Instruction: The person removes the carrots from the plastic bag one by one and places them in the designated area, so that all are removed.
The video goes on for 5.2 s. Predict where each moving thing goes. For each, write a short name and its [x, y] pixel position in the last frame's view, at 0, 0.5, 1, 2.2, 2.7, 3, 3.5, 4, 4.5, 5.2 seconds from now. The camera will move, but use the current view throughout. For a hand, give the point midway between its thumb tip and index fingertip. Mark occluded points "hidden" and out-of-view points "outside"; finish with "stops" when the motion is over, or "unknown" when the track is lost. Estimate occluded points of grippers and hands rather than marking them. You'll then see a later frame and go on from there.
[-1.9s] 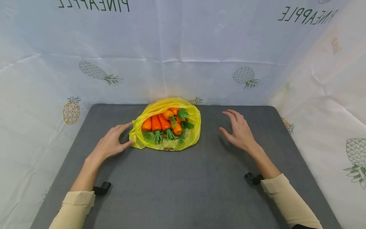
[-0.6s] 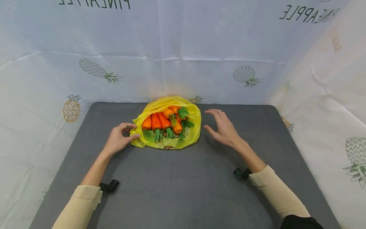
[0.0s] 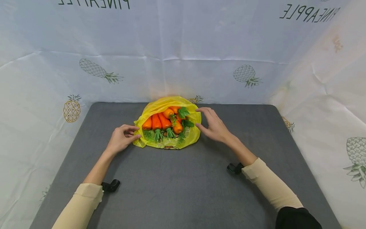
right hand: [195, 118] [189, 116] [182, 115] [166, 115] [165, 114] [164, 114] [165, 115] [167, 116] [170, 115] [176, 116]

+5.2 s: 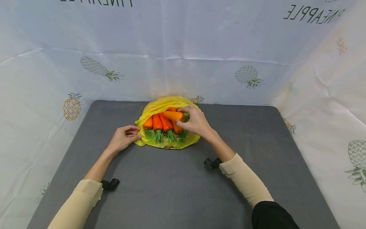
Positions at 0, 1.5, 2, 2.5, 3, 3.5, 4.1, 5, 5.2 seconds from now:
orange carrot with feathery leaves: [174, 116] [208, 103] [212, 107] [212, 110] [210, 112] stops
right hand: [177, 116] [213, 107] [217, 110] [216, 113] [214, 116] [212, 119] [213, 118] [212, 113] [209, 112]

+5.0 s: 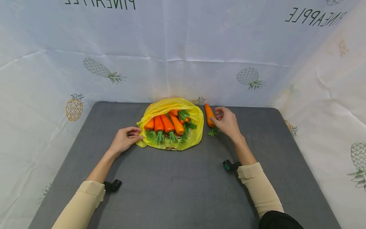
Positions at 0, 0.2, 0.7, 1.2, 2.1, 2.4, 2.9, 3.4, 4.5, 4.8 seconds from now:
right hand: [213, 114] [210, 113] [199, 116] [185, 122] [176, 128] [175, 128] [175, 128] [177, 127] [184, 126] [185, 126]

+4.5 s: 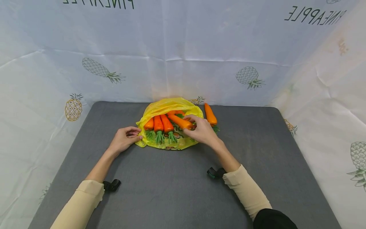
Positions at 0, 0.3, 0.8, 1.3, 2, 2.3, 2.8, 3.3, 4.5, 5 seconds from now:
orange carrot with feathery leaves: [181, 122] [182, 122] [188, 118] [201, 111] [218, 106] [221, 108] [223, 112] [222, 113] stops
right hand: [183, 125] [185, 125] [191, 122] [206, 114] [223, 109] [225, 110] [228, 113] [226, 115] [224, 118] [225, 114]

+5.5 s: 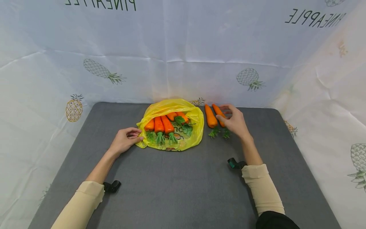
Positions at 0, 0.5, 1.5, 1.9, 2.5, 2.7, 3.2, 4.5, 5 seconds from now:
right hand: [219, 111] [208, 110] [184, 115] [181, 118] [178, 120] [178, 120] [177, 121] [183, 124] [185, 124]

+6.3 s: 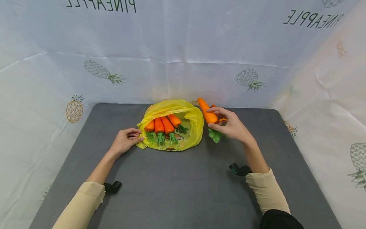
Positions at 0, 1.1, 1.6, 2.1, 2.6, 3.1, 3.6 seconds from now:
orange carrot with broad leaves: [208, 111] [226, 109] [228, 112] [227, 115] stops
right hand: [208, 119] [227, 114] [230, 116] [229, 118] stops

